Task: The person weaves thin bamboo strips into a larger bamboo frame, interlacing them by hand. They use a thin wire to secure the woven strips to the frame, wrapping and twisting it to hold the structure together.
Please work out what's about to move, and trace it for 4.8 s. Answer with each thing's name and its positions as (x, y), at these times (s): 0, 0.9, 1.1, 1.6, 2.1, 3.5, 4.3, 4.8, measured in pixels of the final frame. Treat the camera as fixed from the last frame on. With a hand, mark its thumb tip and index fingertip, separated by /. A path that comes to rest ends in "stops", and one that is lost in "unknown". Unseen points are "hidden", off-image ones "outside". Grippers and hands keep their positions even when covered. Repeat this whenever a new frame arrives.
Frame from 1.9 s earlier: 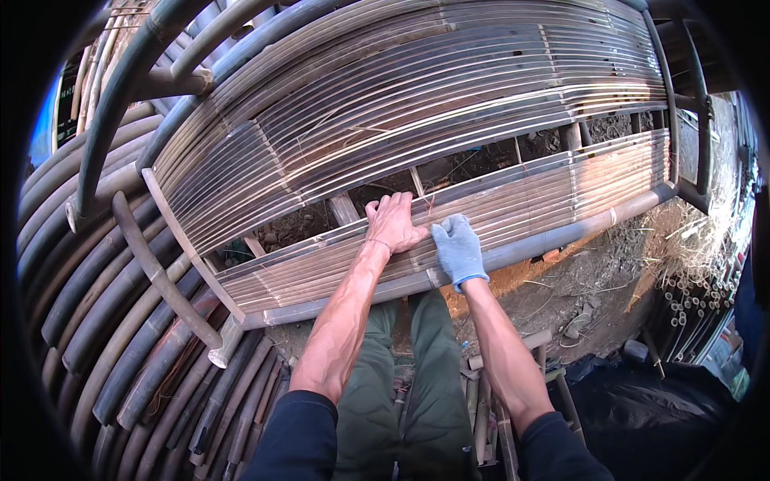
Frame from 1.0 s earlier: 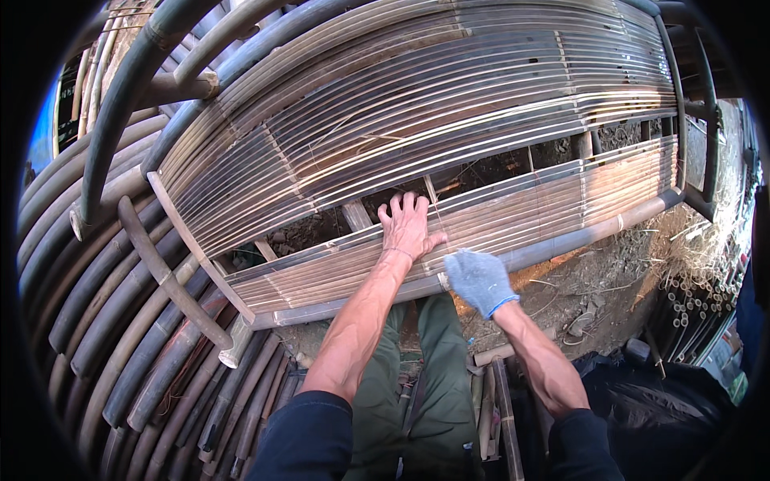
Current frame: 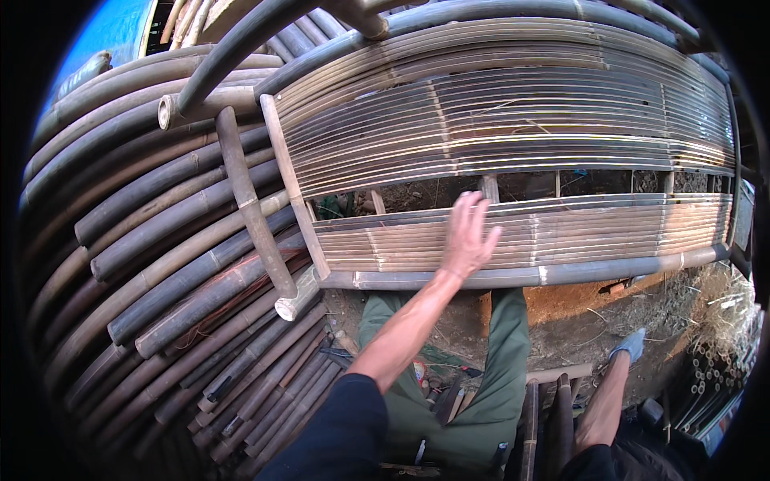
thin copper wire: hidden (377, 300) (364, 312) (393, 311) (409, 317) (415, 277) (392, 205) (376, 231)
left hand: (497, 231)/(485, 200) (387, 276)/(387, 239) (384, 256)/(388, 239) (394, 238)/(395, 244) (435, 379)/(435, 376) (400, 273)/(409, 251) (382, 207)/(384, 205) (373, 234)/(375, 235)
right hand: (640, 322)/(631, 325) (372, 328)/(383, 319) (405, 302)/(411, 299) (401, 363)/(403, 355) (386, 248)/(393, 258) (430, 316)/(428, 319) (401, 211)/(408, 204) (379, 242)/(379, 236)

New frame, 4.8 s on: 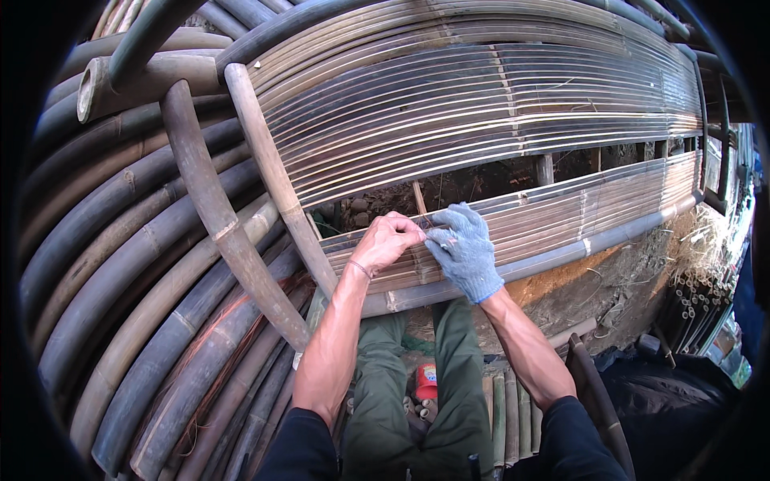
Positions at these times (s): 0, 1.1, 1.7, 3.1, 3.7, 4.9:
long thin bamboo strip: hidden hidden hidden (550, 168) (528, 170) (564, 179)
thin copper wire: (425, 231) (426, 224) (447, 205) hidden hidden (642, 299)
left hand: (421, 235)/(418, 236) (418, 227)/(412, 214) (422, 222)/(419, 218) (362, 211)/(348, 194) (384, 204)/(369, 190) (467, 227)/(463, 207)
right hand: (434, 245)/(435, 236) (431, 233)/(441, 234) (497, 209)/(481, 224) (501, 163)/(484, 180) (454, 179)/(463, 175) (683, 303)/(677, 309)

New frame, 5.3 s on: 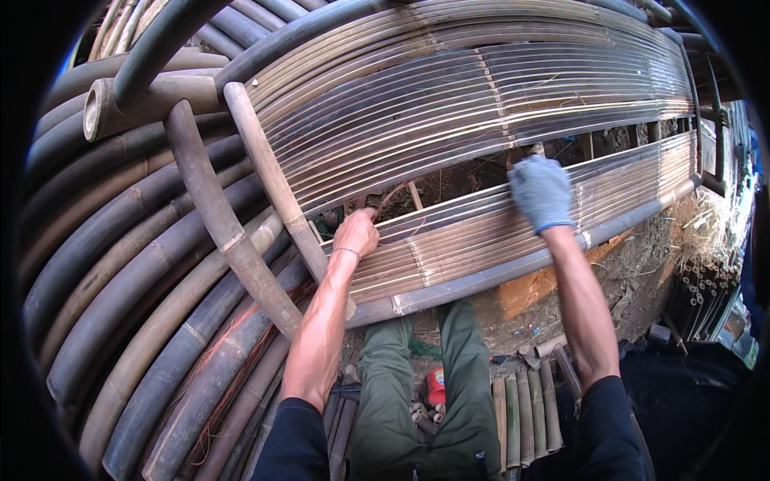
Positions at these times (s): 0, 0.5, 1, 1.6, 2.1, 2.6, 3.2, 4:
thin copper wire: (390, 197) (407, 195) (466, 251) (435, 220) (428, 228) (464, 210) (463, 247) (503, 233)
left hand: (370, 227)/(375, 216) (398, 208)/(394, 208) (407, 208)/(399, 196) (414, 216)/(410, 214) (416, 218)/(411, 210) (417, 218)/(413, 215) (414, 218)/(411, 213) (585, 230)/(601, 212)
right hand: (515, 170)/(521, 175) (429, 205)/(428, 188) (551, 335)/(551, 338) (431, 232)/(448, 224) (425, 251)/(425, 259) (527, 209)/(512, 221) (497, 284)/(493, 276) (594, 253)/(591, 252)

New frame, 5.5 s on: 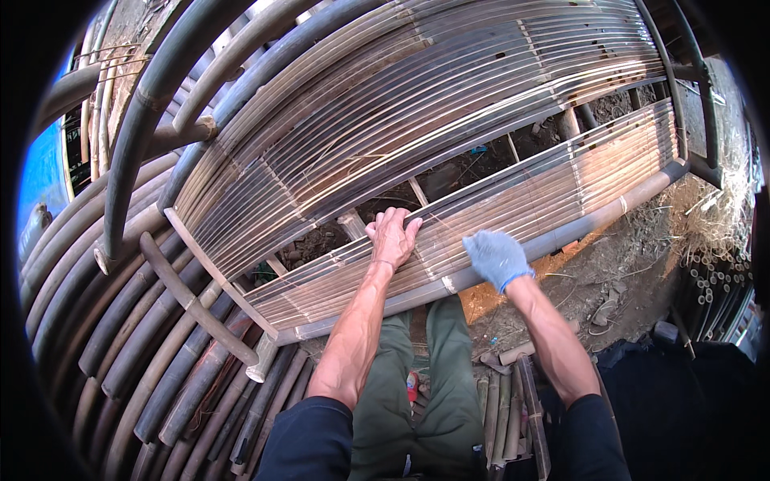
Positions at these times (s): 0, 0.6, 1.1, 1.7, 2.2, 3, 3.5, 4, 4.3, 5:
thin copper wire: (448, 228) (446, 236) (481, 263) (418, 197) (422, 220) (520, 282) (440, 215) (441, 226) (461, 241) (456, 214)
left hand: (420, 222)/(410, 215) (419, 219)/(412, 212) (453, 243)/(453, 235) (412, 196)/(412, 186) (422, 221)/(420, 221) (418, 215)/(418, 217) (420, 217)/(416, 200) (422, 211)/(418, 201) (414, 207)/(410, 198) (416, 206)/(410, 201)
right hand: (466, 242)/(476, 249) (468, 276)/(464, 267) (536, 266)/(530, 257) (431, 186)/(435, 187) (433, 222)/(434, 203) (633, 359)/(621, 375) (444, 230)/(460, 217) (461, 233)/(468, 262) (503, 232)/(490, 269) (518, 211)/(494, 210)

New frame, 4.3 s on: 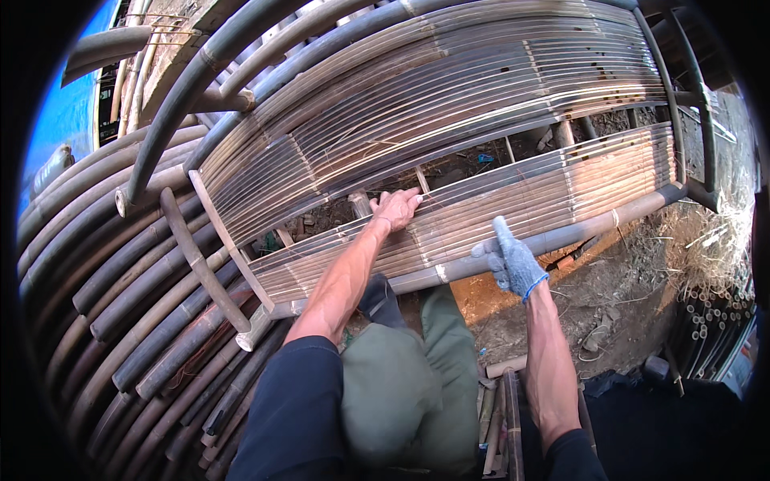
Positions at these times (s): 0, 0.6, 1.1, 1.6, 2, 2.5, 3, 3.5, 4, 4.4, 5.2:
thin copper wire: (455, 226) (451, 195) (441, 216) (435, 220) (423, 227) hidden hidden hidden hidden hidden hidden
thin copper wire: hidden hidden hidden hidden hidden (527, 180) (542, 242) (496, 152) (523, 177) (545, 248) (518, 180)
left hand: (419, 198)/(417, 191) (421, 198)/(416, 194) (421, 207)/(421, 204) (421, 204)/(417, 208) (419, 208)/(418, 205) (491, 199)/(498, 179) (526, 213)/(538, 202) (496, 157)/(492, 140) (518, 178)/(515, 181) (501, 164)/(492, 173) (504, 181)/(497, 167)
right hand: (493, 221)/(479, 256) (506, 199)/(485, 196) (456, 230)/(459, 233) (441, 248)/(441, 245) (421, 257)/(424, 257) (517, 310)/(516, 314) (544, 275)/(545, 269) (508, 152)/(510, 153) (524, 194)/(522, 182) (621, 365)/(616, 373) (520, 196)/(520, 202)

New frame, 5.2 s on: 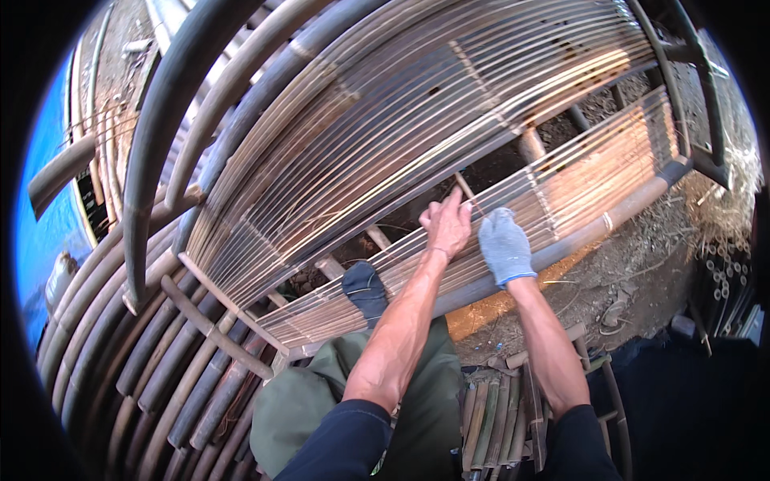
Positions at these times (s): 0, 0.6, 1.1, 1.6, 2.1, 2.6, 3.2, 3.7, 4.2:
thin copper wire: (479, 209) (510, 213) (501, 234) hidden hidden hidden hidden hidden hidden
thin copper wire: hidden hidden hidden hidden hidden (647, 150) (661, 100) (592, 100) (653, 155)
left hand: (467, 207)/(458, 190) (465, 200)/(463, 197) (460, 200)/(457, 194) (458, 196)/(446, 196) (445, 209)/(432, 204) (450, 217)/(424, 192) (589, 111)/(588, 100) (594, 105)/(584, 108) (609, 108)/(597, 103)
right hand: (486, 223)/(489, 227) (551, 229)/(551, 234) (530, 280)/(528, 272) (570, 364)/(575, 367) (666, 161)/(669, 144) (672, 201)/(671, 194) (698, 110)/(695, 113) (606, 103)/(600, 97) (699, 206)/(696, 210)

